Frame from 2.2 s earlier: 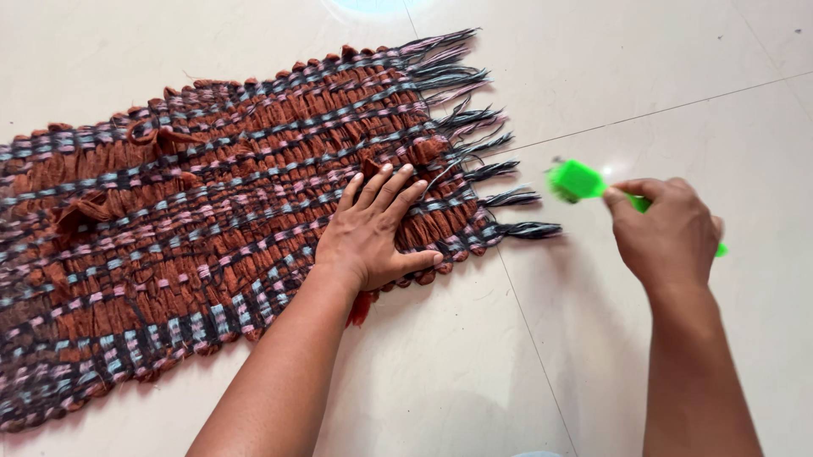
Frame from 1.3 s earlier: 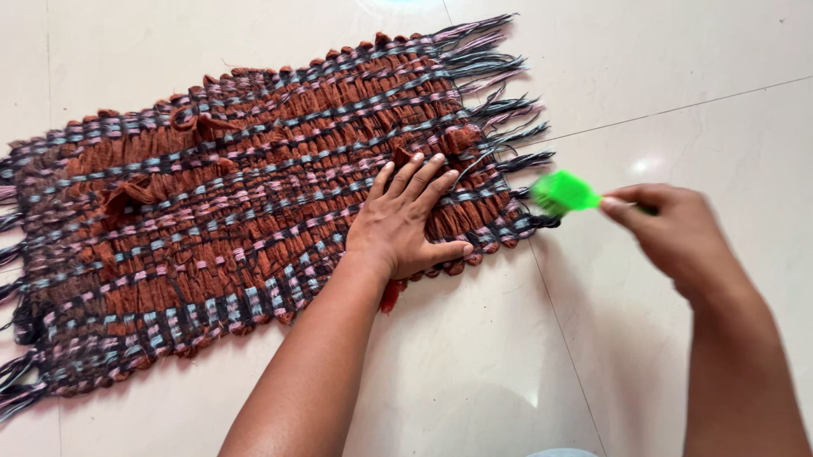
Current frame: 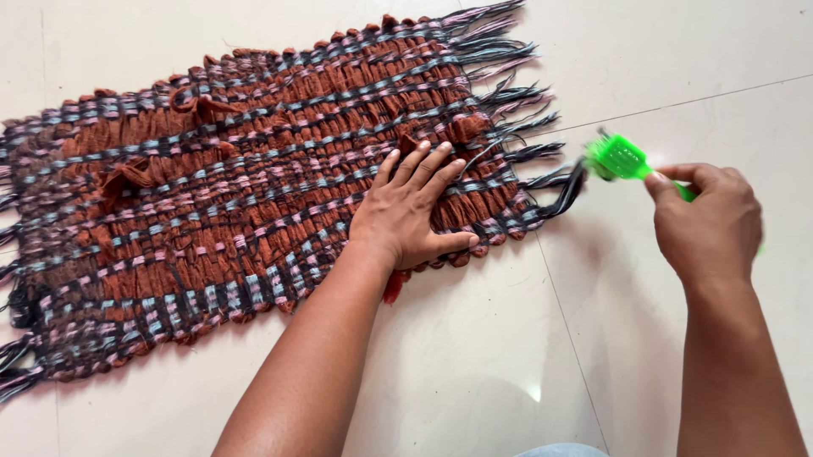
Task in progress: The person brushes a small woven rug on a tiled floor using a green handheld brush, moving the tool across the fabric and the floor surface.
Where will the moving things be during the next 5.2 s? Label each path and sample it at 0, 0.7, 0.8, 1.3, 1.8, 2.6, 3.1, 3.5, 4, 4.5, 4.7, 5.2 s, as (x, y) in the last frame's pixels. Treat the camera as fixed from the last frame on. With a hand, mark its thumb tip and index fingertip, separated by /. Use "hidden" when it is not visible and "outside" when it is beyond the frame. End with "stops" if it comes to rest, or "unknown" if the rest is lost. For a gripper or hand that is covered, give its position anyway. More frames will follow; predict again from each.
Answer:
green handheld brush: (642, 169) (485, 174) (441, 182) (353, 214) (447, 178) (377, 207) (388, 267) (357, 275) (359, 261) (361, 263) (362, 262) (361, 269)
left hand: (477, 248)/(461, 161) (443, 235)/(417, 161) (404, 230)/(374, 161) (312, 244)/(297, 179) (304, 242)/(297, 180) (301, 242)/(294, 181) stops
right hand: (648, 181)/(657, 179) (499, 178)/(504, 175) (451, 182)/(460, 180) (356, 214)/(369, 211) (449, 180)/(459, 177) (389, 208)/(389, 200) (385, 257)/(384, 251) (365, 276)/(358, 265) (374, 264)/(356, 258) stops

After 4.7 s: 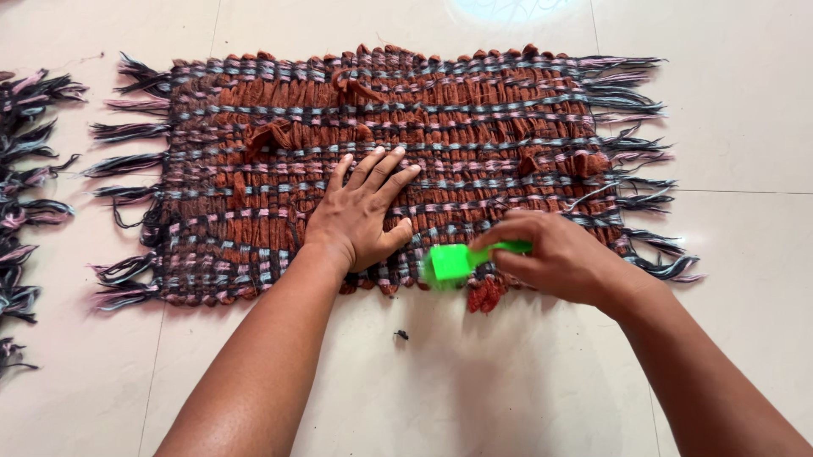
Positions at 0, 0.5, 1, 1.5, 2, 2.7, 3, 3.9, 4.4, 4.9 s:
green handheld brush: (475, 258) (478, 265) (489, 283) (498, 267) (508, 219) (509, 246) (512, 259) (481, 231) (468, 219) (431, 208)
left hand: (407, 227)/(414, 166) (406, 226)/(413, 164) (405, 226)/(412, 164) (404, 227)/(411, 165) (403, 226)/(410, 165) (403, 227)/(410, 166) (401, 227)/(409, 166) (403, 225)/(408, 164) (380, 208)/(373, 155) (346, 209)/(334, 152)
right hand: (491, 260)/(474, 253) (493, 265)/(474, 257) (507, 277)/(482, 272) (517, 267)/(497, 265) (522, 228)/(506, 221) (531, 250)/(510, 242) (528, 259)/(512, 252) (495, 241)/(481, 235) (487, 238)/(468, 207) (443, 225)/(438, 210)

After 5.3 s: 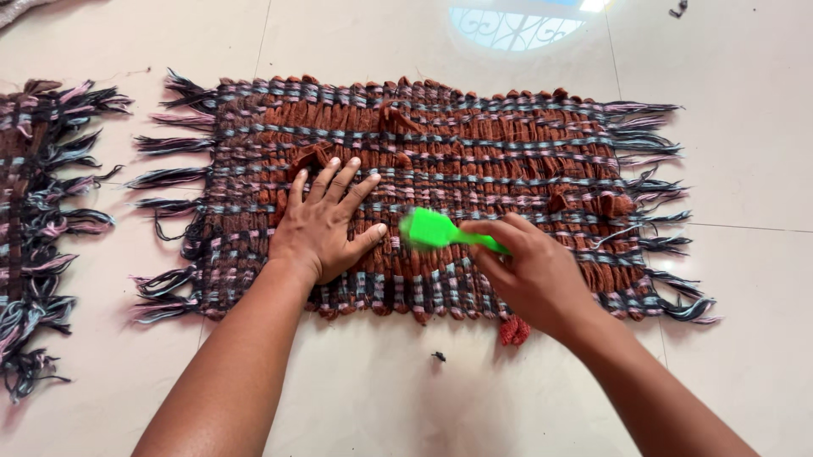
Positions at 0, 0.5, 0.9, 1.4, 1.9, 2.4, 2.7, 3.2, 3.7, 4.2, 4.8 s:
green handheld brush: (456, 235) (444, 275) (439, 283) (460, 245) (458, 340) (462, 293) (453, 236) (460, 287) (441, 287) (451, 251) (462, 228)
right hand: (477, 256)/(467, 237) (473, 284)/(451, 266) (460, 298)/(446, 285) (471, 263)/(459, 246) (486, 330)/(461, 323) (484, 298)/(468, 289) (471, 261)/(456, 241) (487, 289)/(464, 277) (468, 294)/(442, 277) (474, 270)/(459, 256) (475, 250)/(465, 225)

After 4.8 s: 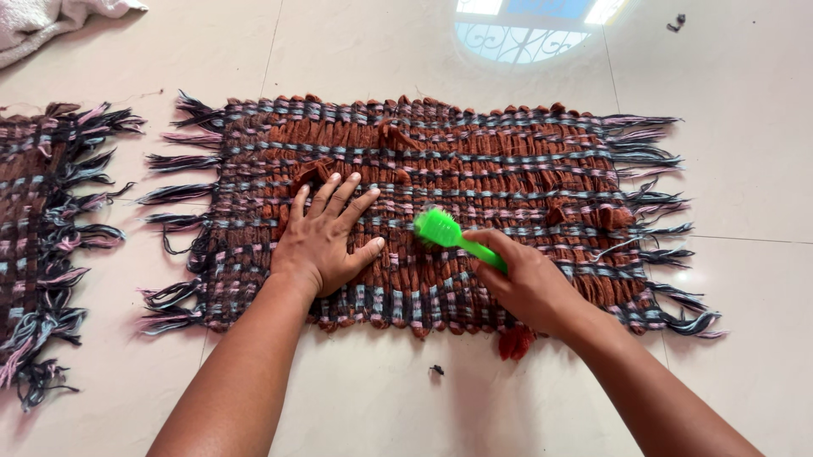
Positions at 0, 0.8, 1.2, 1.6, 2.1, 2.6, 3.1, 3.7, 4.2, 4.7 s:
green handheld brush: (461, 241) (441, 265) (454, 321) (465, 280) (436, 255) (418, 251) (421, 245) (402, 275) (406, 308) (401, 323)
left hand: (379, 246)/(373, 189) (378, 246)/(372, 189) (379, 246)/(372, 189) (378, 246)/(371, 189) (369, 234)/(363, 192) (358, 243)/(362, 194) (359, 241)/(362, 195) (357, 237)/(373, 207) (356, 238)/(370, 205) (356, 236)/(365, 203)
right hand: (473, 263)/(464, 238) (463, 290)/(443, 260) (493, 322)/(456, 312) (480, 291)/(467, 279) (459, 274)/(447, 257) (438, 269)/(428, 246) (439, 268)/(429, 251) (427, 289)/(409, 269) (423, 311)/(409, 295) (424, 322)/(409, 308)

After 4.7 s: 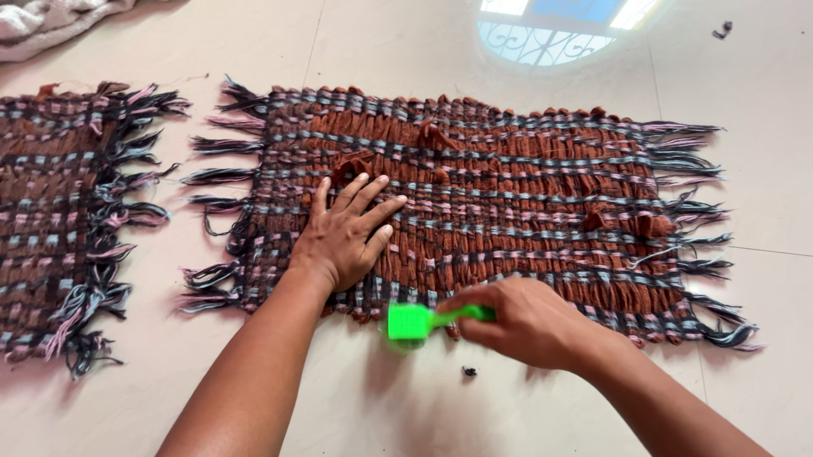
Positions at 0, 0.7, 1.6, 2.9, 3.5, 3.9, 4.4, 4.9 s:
green handheld brush: (436, 320) (439, 305) (487, 264) (611, 199) (698, 203) (587, 210) (584, 204) (687, 195)
left hand: (391, 230)/(401, 198) (397, 237)/(400, 197) (394, 236)/(397, 196) (485, 245)/(451, 189) (547, 253)/(517, 185) (548, 252)/(515, 179) stops
right hand: (460, 321)/(443, 305) (469, 319)/(444, 295) (508, 284)/(490, 266) (626, 219)/(619, 212) (703, 220)/(701, 212) (608, 224)/(602, 215) (613, 217)/(605, 206) (698, 211)/(692, 205)

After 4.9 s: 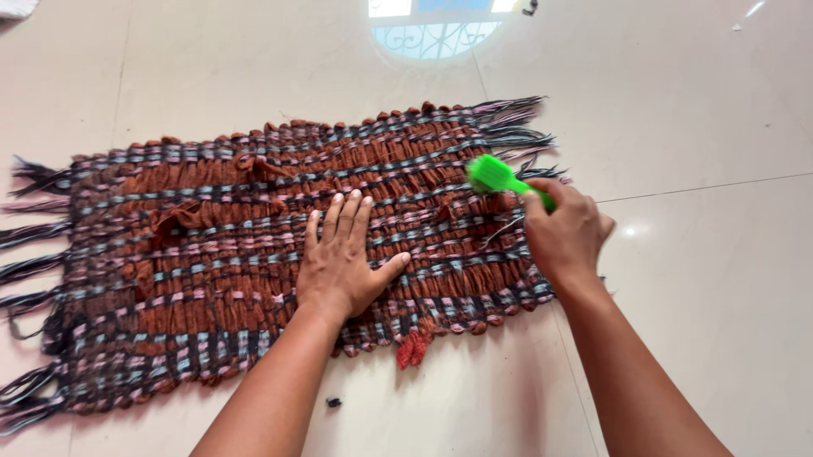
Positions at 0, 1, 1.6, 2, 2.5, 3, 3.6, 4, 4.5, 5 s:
green handheld brush: (512, 183) (430, 201) (419, 201) (529, 165) (472, 175) (416, 185) (413, 179) (514, 164) (445, 178) (445, 164)
right hand: (522, 195)/(520, 190) (462, 213)/(457, 207) (447, 214)/(446, 205) (537, 191)/(543, 188) (500, 197)/(497, 184) (453, 202)/(450, 189) (451, 204)/(447, 191) (527, 187)/(529, 183) (478, 196)/(480, 192) (477, 191)/(474, 190)

